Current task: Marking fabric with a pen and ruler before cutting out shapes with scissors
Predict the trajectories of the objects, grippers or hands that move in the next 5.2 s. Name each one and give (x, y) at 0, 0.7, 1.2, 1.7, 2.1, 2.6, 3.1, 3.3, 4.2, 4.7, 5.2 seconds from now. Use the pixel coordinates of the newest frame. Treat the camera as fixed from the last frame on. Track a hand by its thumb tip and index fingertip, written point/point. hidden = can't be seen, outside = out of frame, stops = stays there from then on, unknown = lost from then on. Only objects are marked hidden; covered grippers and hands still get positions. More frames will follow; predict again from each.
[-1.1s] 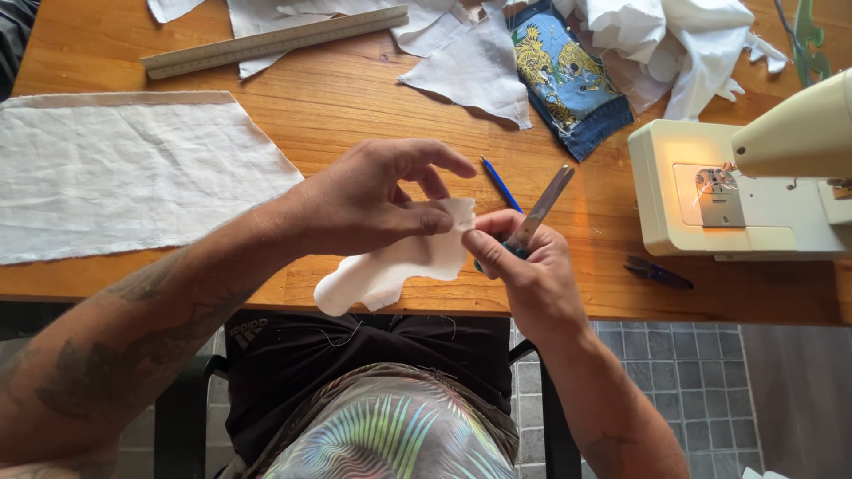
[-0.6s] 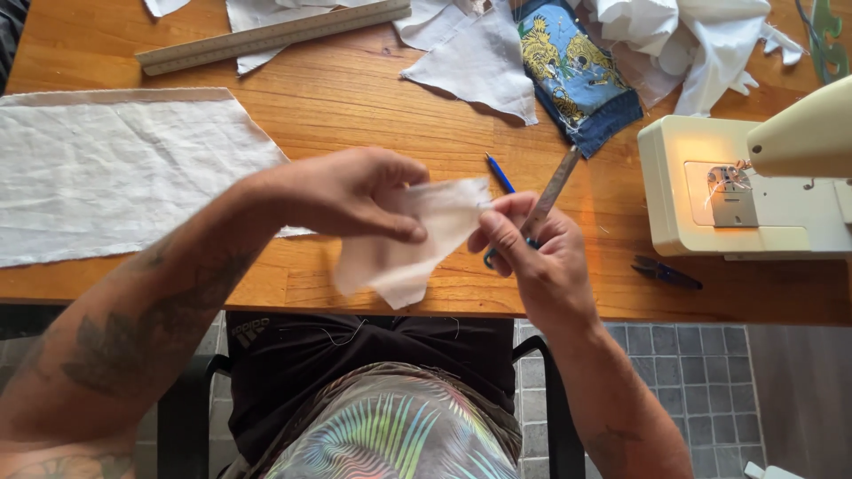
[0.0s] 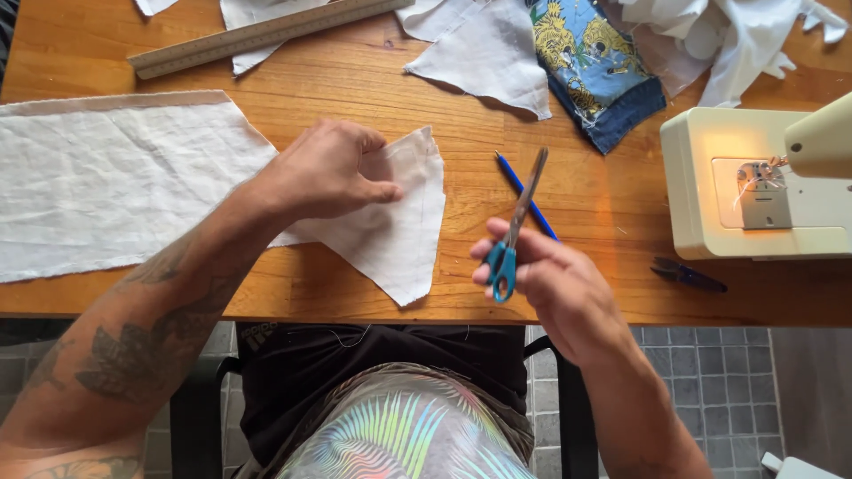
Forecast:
triangular white fabric piece with pen marks: (394, 224) (388, 231) (381, 221) (360, 232) (360, 231) (357, 230) (360, 249) (366, 245) (401, 168) (373, 215) (375, 223)
teal-handled scissors: (513, 237) (497, 310) (521, 260) (525, 223) (527, 215) (527, 215) (530, 241) (537, 255) (537, 292) (428, 399) (407, 393)
left hand: (395, 194)/(384, 181) (384, 200)/(381, 178) (381, 133)/(379, 142) (321, 117)/(340, 142) (288, 142)/(311, 166) (293, 240)/(286, 223) (309, 315)/(303, 292) (323, 306)/(349, 285) (403, 229)/(419, 211) (374, 312)/(388, 272) (374, 337)/(387, 279)
right hand: (515, 276)/(490, 229) (501, 363)/(486, 308) (537, 307)/(534, 265) (543, 251)/(536, 260) (458, 248)/(455, 245) (446, 227)/(441, 224) (545, 269)/(533, 249) (560, 283)/(535, 258) (548, 333)/(547, 290) (433, 459)/(418, 406) (411, 443)/(394, 390)

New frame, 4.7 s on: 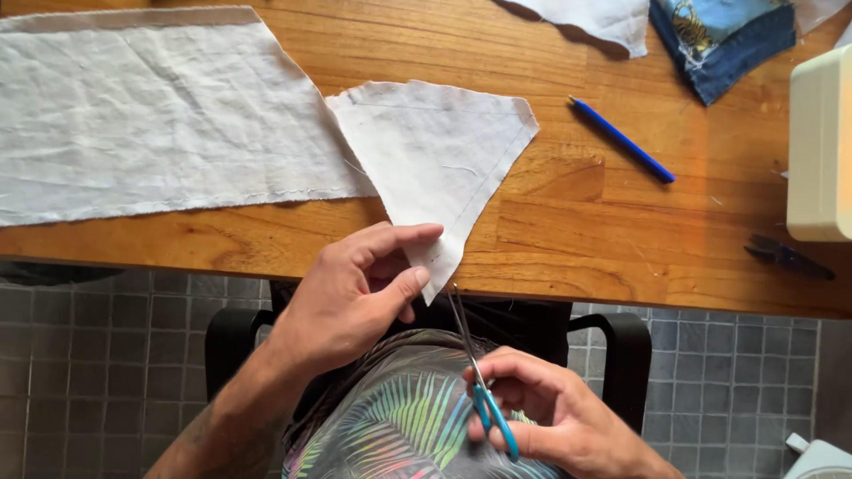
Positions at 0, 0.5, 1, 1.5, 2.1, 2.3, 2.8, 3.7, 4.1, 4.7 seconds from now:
triangular white fabric piece with pen marks: (434, 166) (436, 177) (434, 173) (434, 173) (436, 170) (437, 171) (438, 172) (434, 176) (443, 176) (416, 191)
teal-handled scissors: (477, 373) (456, 365) (449, 357) (449, 358) (447, 352) (444, 347) (444, 342) (490, 402) (606, 153) (584, 142)
blue pen: (622, 140) (622, 140) (622, 140) (622, 140) (622, 140) (622, 140) (622, 140) (622, 140) (632, 126) (684, 65)
left hand: (429, 279)/(446, 235) (429, 306)/(445, 243) (423, 302)/(444, 242) (422, 303)/(444, 243) (425, 303)/(444, 241) (422, 304)/(446, 244) (425, 306)/(446, 239) (417, 308)/(435, 236) (391, 286)/(409, 250) (314, 289)/(323, 261)
right hand: (489, 442)/(470, 382) (466, 424)/(447, 364) (457, 415)/(442, 362) (457, 414)/(443, 363) (450, 402)/(435, 354) (447, 398)/(431, 350) (449, 396)/(433, 347) (495, 419)/(469, 375) (631, 196)/(630, 192) (572, 158)/(559, 152)

